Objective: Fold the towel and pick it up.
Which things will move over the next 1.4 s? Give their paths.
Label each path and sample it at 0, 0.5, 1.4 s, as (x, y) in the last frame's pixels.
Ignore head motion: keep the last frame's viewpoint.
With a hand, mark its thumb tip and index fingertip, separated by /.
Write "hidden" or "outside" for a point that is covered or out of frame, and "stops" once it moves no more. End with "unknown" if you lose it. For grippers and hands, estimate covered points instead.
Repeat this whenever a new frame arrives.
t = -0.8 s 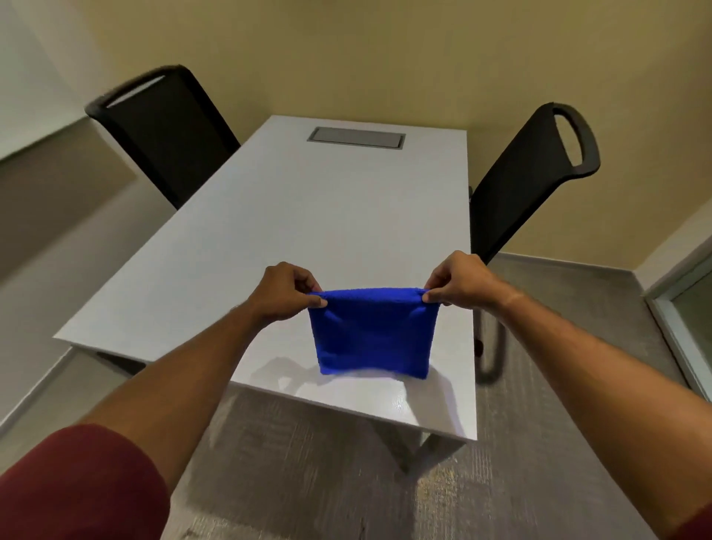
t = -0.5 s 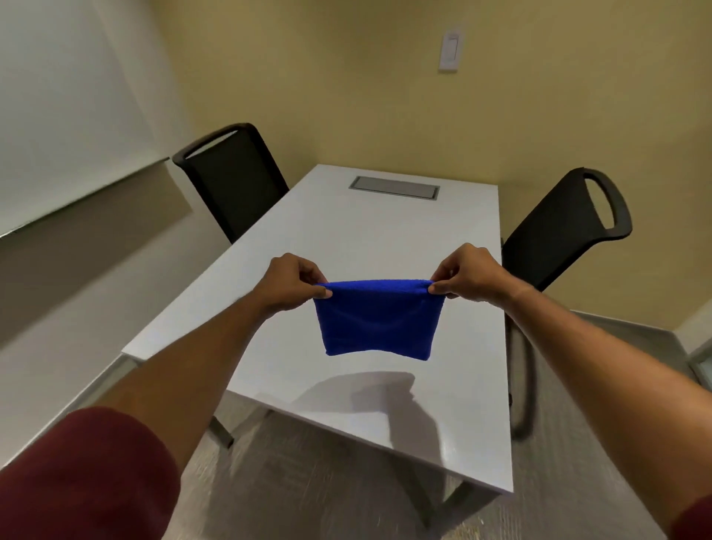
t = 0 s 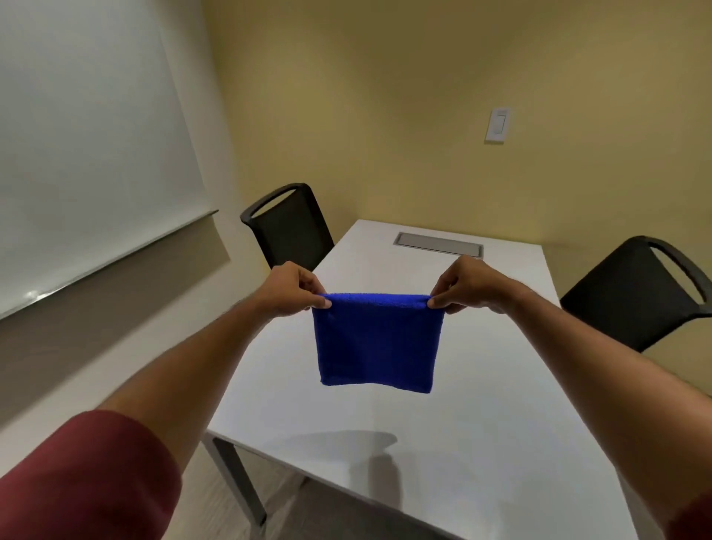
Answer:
folded blue towel: (377, 341) (311, 304) (314, 298)
left hand: (323, 300)/(320, 299) (272, 270)/(271, 271) (288, 272)/(287, 273)
right hand: (430, 302)/(430, 299) (355, 273)/(357, 272) (349, 275)/(350, 277)

